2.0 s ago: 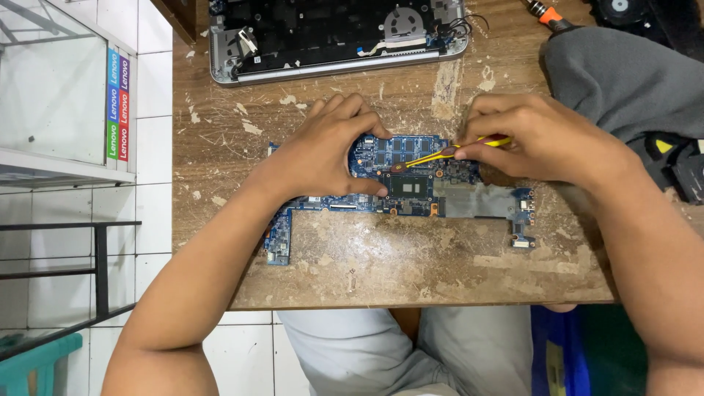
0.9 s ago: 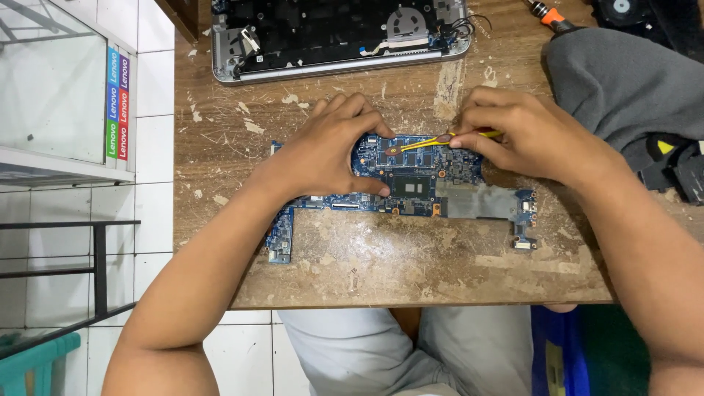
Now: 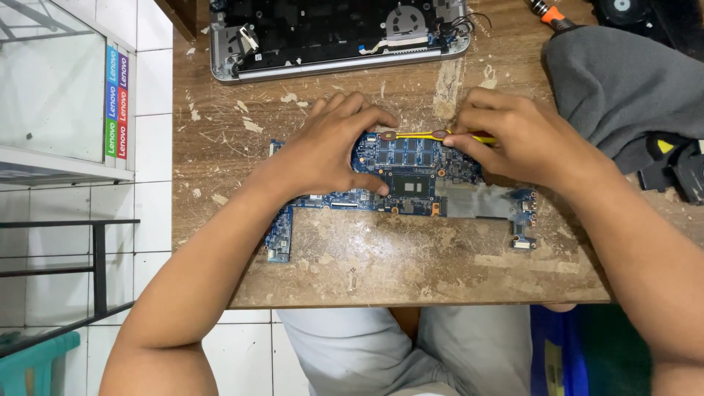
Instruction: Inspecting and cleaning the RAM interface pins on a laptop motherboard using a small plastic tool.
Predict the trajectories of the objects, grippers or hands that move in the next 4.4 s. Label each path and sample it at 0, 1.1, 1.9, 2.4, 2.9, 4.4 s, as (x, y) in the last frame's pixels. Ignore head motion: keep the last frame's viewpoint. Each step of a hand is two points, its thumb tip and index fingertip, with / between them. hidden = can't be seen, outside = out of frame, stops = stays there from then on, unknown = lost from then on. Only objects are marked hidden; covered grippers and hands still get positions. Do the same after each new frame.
yellow tweezers with small brown swab: (439, 135) (435, 172) (421, 162) (429, 156) (443, 142) (486, 145)
right hand: (451, 143)/(459, 137) (446, 185)/(463, 179) (431, 174)/(448, 172) (441, 166)/(451, 164) (455, 154)/(469, 148) (502, 151)/(512, 154)

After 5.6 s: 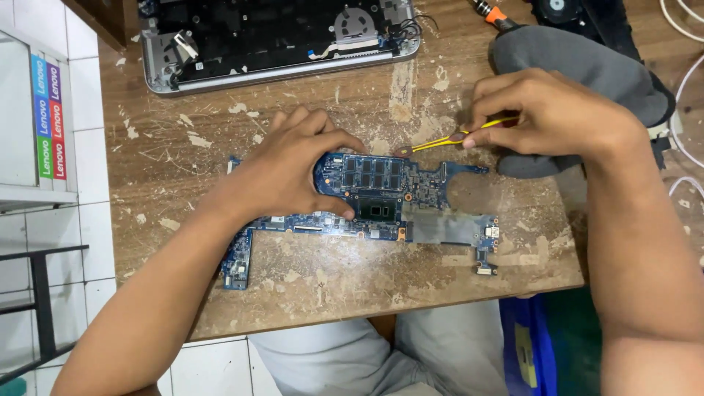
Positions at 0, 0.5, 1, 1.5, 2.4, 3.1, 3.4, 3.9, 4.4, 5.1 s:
yellow tweezers with small brown swab: (456, 136) (414, 147) (412, 148) (406, 174) (432, 154) (413, 159) (427, 151) (424, 161) (405, 149) (396, 136)
right hand: (470, 147)/(475, 140) (423, 162)/(425, 152) (421, 162)/(426, 158) (418, 182)/(418, 178) (440, 164)/(450, 159) (428, 166)/(434, 163) (441, 157)/(446, 152) (441, 168)/(424, 169) (429, 145)/(408, 136) (414, 132)/(389, 127)

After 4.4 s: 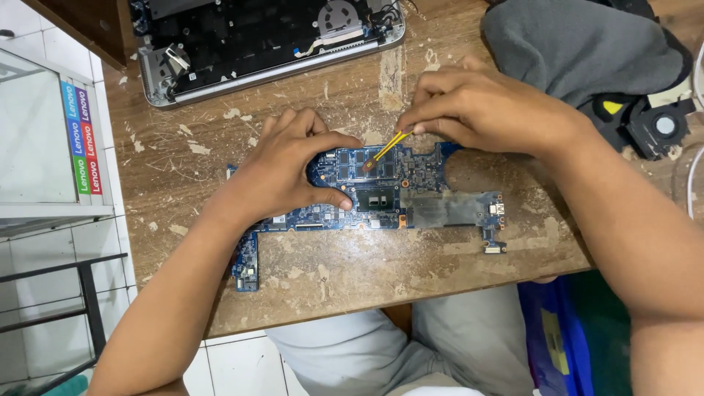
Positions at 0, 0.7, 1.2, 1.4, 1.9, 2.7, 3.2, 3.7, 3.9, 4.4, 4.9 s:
yellow tweezers with small brown swab: (397, 139) (388, 126) (387, 125) (380, 146) (403, 124) (404, 123) (408, 123) (406, 123) (401, 127) (410, 117) (405, 125)
right hand: (421, 133)/(399, 126) (407, 120)/(379, 118) (411, 112)/(379, 117) (402, 133)/(374, 139) (425, 108)/(396, 114) (434, 111)/(396, 115) (439, 106)/(401, 116) (442, 109)/(400, 115) (431, 114)/(391, 121) (441, 104)/(404, 107) (434, 113)/(399, 118)

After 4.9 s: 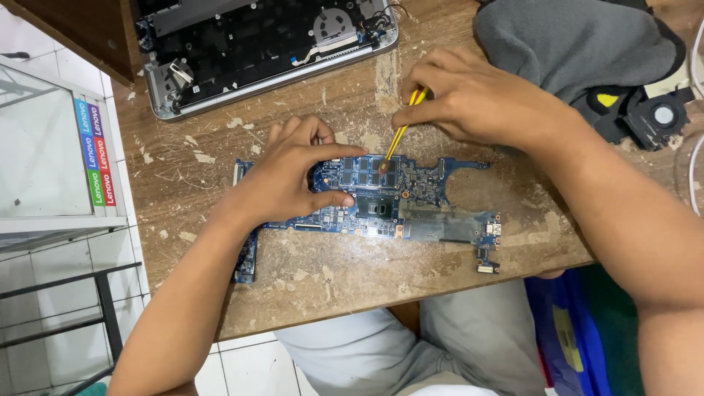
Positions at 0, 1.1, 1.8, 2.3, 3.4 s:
yellow tweezers with small brown swab: (403, 126) (416, 109) (400, 112) (402, 128) (389, 142)
left hand: (350, 209)/(366, 153) (358, 235)/(358, 138) (360, 237)/(363, 139) stops
right hand: (430, 113)/(396, 120) (432, 105)/(408, 98) (421, 101)/(394, 100) (424, 116)/(394, 121) (422, 130)/(382, 135)

